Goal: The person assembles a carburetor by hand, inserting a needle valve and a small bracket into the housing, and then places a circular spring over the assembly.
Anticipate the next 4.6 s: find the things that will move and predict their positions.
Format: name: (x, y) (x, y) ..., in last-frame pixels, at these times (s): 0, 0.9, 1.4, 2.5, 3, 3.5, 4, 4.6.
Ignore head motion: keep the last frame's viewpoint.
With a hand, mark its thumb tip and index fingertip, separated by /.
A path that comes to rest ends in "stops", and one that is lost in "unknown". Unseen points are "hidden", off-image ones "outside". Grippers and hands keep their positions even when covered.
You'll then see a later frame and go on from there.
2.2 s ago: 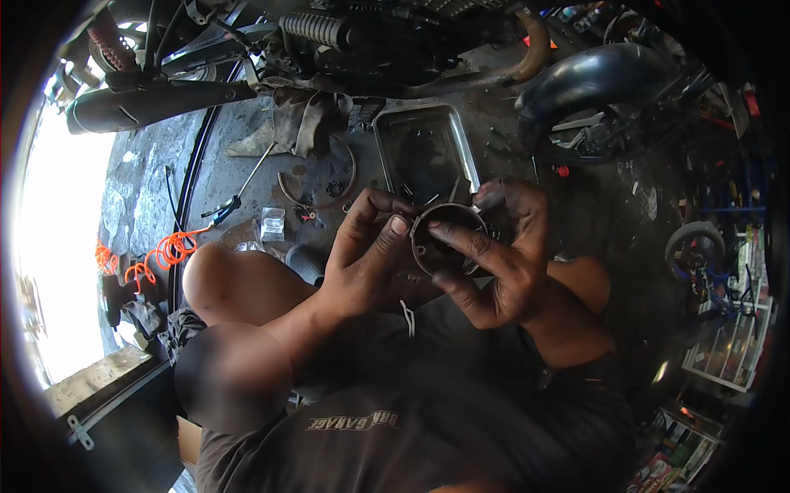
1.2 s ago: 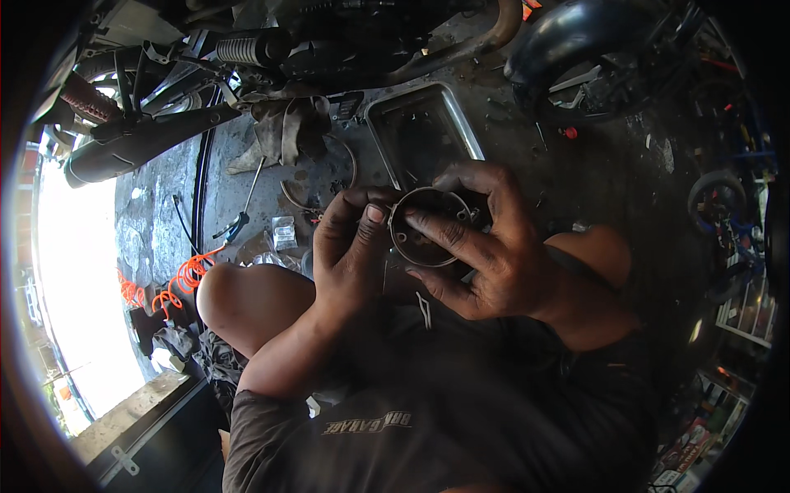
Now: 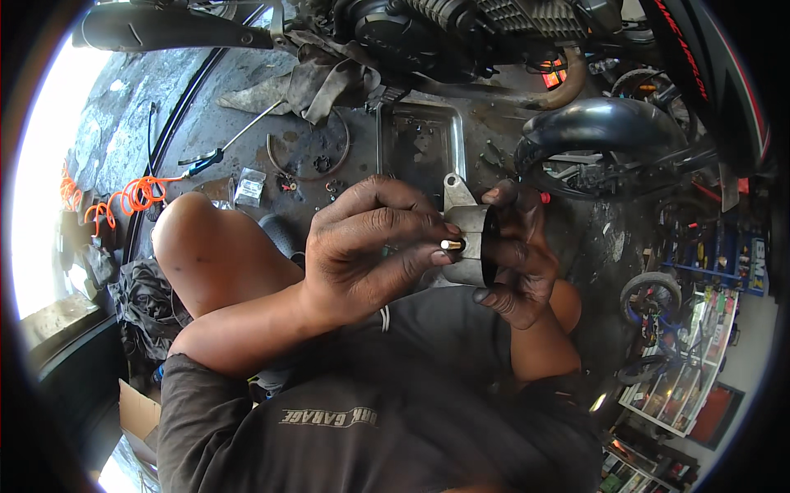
round metal housing with mounting ears and stud: (470, 244) (479, 239) (464, 249) (483, 251) (601, 228) (600, 248) (582, 242) (570, 234)
left hand: (442, 261)/(442, 234) (435, 239)/(431, 216) (409, 214)/(420, 207) (442, 253)/(444, 211) (320, 175)/(312, 167) (322, 220)/(315, 221) (333, 190)/(330, 177) (317, 196)/(310, 187)
right hand: (475, 302)/(466, 249) (462, 284)/(493, 229) (451, 288)/(483, 238) (502, 306)/(484, 246) (623, 283)/(624, 223) (613, 305)/(619, 251) (583, 289)/(600, 237) (574, 271)/(581, 219)

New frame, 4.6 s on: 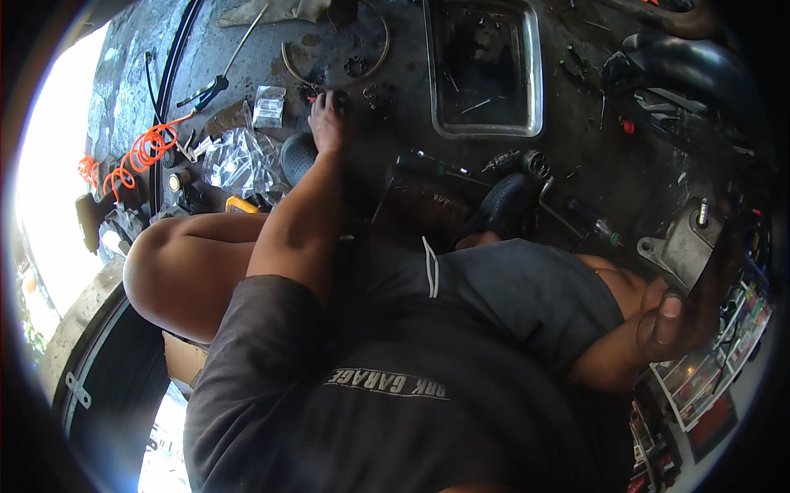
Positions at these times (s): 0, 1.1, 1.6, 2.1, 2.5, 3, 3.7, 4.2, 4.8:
round metal housing with mounting ears and stud: (691, 243) (655, 259) (687, 268) (672, 306) (653, 314) (657, 329) (630, 328) (623, 306) (622, 312)
small dark sealing ring: hidden hidden hidden (643, 270) (639, 289) (645, 363) (593, 311) (588, 289) (578, 288)
left hand: (353, 104)/(345, 94) (379, 130)/(383, 115) (582, 121)/(576, 77) (612, 281)/(643, 207) (605, 297)/(622, 284) (589, 331)/(683, 299) (550, 309)/(583, 290) (532, 278)/(556, 265) (524, 274)/(559, 265)
right hand: (681, 303)/(707, 224) (627, 302)/(662, 247) (644, 310)/(696, 272) (614, 354)/(666, 311) (603, 354)/(651, 309) (599, 376)/(643, 328) (580, 364)/(609, 316) (579, 342)/(606, 308) (581, 341)/(605, 315)

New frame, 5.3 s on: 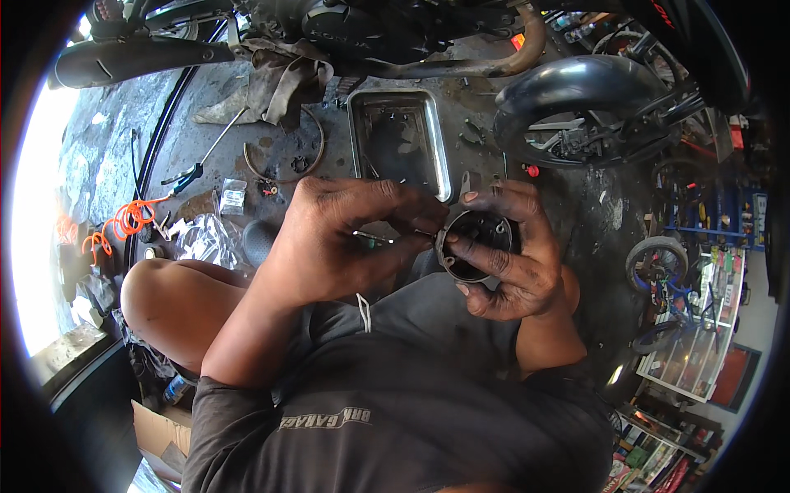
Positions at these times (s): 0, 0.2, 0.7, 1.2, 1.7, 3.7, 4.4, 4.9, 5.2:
round metal housing with mounting ears and stud: (476, 242) (476, 237) (472, 238) (466, 241) (466, 239) (468, 242) (454, 238) (463, 244) (467, 225)
small dark sealing ring: (436, 232) (435, 231) hidden hidden hidden (430, 248) hidden hidden hidden
left hand: (415, 242)/(427, 217) (416, 241)/(422, 211) (409, 245)/(418, 227) (406, 243)/(408, 226) (408, 240)/(412, 223) (406, 264)/(402, 242) (406, 253)/(406, 234) (417, 245)/(406, 230) (301, 153)/(299, 160)
right hand: (464, 282)/(455, 242) (465, 283)/(459, 237) (463, 283)/(454, 236) (457, 286)/(450, 232) (455, 281)/(447, 234) (452, 275)/(450, 260) (448, 262)/(444, 252) (462, 307)/(455, 250) (465, 273)/(471, 225)

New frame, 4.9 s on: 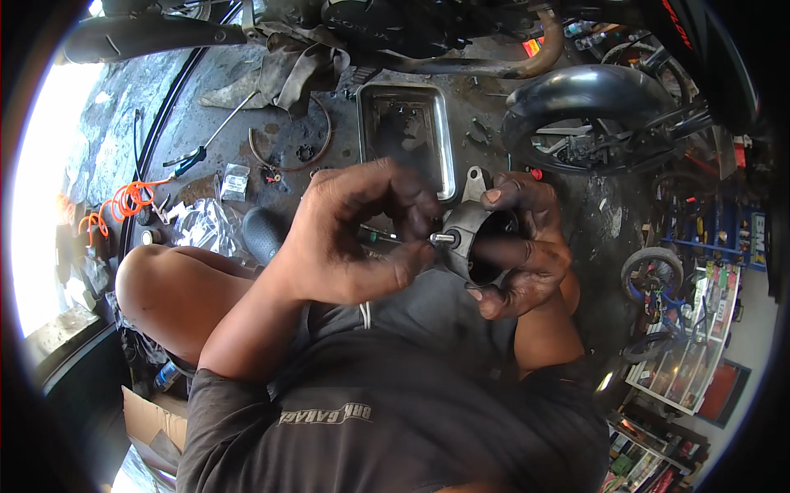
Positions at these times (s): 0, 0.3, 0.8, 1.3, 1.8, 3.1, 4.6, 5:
round metal housing with mounting ears and stud: (479, 242) (483, 222) (493, 215) (482, 206) (520, 221) (531, 231) (530, 239) (557, 238)
small thin washer: hidden hidden hidden hidden (457, 182) (492, 208) hidden hidden
left hand: (436, 239)/(425, 223) (309, 140)/(306, 147) (327, 187)/(320, 178) (359, 169)/(362, 160) (445, 167)/(466, 164) (476, 215)/(483, 188) (423, 118)/(421, 128) (315, 205)/(309, 206)
right hand: (473, 304)/(471, 246) (478, 271)/(487, 222) (483, 257)/(493, 212) (475, 249)/(481, 211) (501, 252)/(514, 213) (502, 265)/(524, 224) (525, 295)/(530, 242) (548, 297)/(547, 234)

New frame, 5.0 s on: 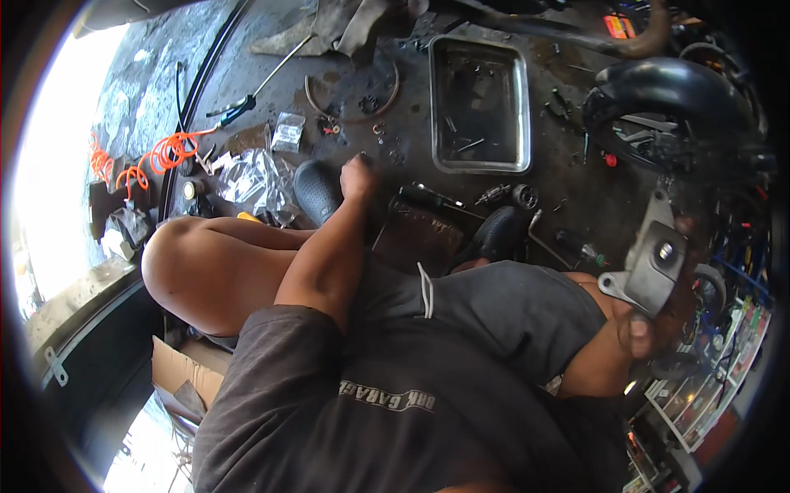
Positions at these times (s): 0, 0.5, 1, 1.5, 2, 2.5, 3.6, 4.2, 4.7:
round metal housing with mounting ears and stud: (654, 263) (635, 235) (622, 222) (635, 235) (615, 246) (611, 243) (637, 241) (630, 220) (620, 219)
black insulating washer: hidden hidden hidden (610, 186) (593, 222) (588, 217) (634, 220) (631, 208) (618, 206)
left hand: (374, 162)/(368, 162) (375, 132)/(374, 119) (501, 106)/(495, 102) (596, 191)/(592, 170) (574, 223)/(588, 203) (567, 210)/(585, 195) (370, 145)/(363, 141) (387, 183)/(376, 183) (384, 137)/(381, 128)
right hand: (632, 330)/(642, 252) (621, 283)/(619, 224) (598, 277)/(625, 224) (596, 260)/(635, 225) (582, 269)/(610, 241) (581, 264)/(607, 233) (616, 283)/(641, 233) (610, 260)/(632, 199) (599, 266)/(624, 200)

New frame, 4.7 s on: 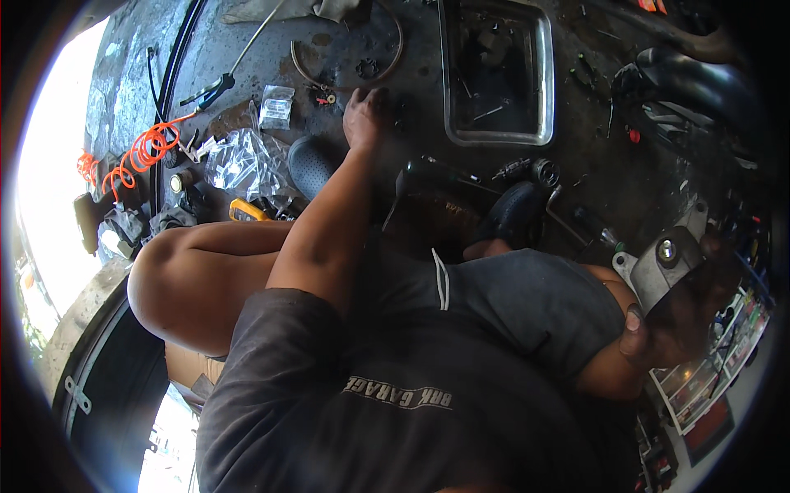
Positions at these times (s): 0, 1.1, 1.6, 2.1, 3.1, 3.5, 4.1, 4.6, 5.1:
round metal housing with mounting ears and stud: (667, 269) (657, 264) (624, 255) (599, 252) (582, 273) (586, 292) (585, 302) stops
black insulating washer: (668, 253) hidden hidden (570, 234) (550, 258) (551, 269) (550, 284) (550, 288) (551, 280)
small metal nut: hidden (636, 235) (582, 209) (563, 233) (540, 255) (541, 271) (539, 284) (538, 285) (540, 273)
left hand: (388, 103)/(384, 93) (620, 224)/(617, 211) (568, 215)/(558, 199) (549, 249)/(544, 231) (529, 270)/(534, 242) (525, 284)/(541, 256) (524, 296)/(537, 270) (519, 299)/(540, 255) (528, 278)/(524, 214)
right hand: (634, 318)/(674, 244) (614, 302)/(648, 267) (578, 287)/(611, 249) (560, 302)/(583, 257) (548, 309)/(563, 278) (557, 320)/(574, 294) (562, 322)/(579, 317) (561, 324)/(580, 323) (557, 326)/(575, 313)

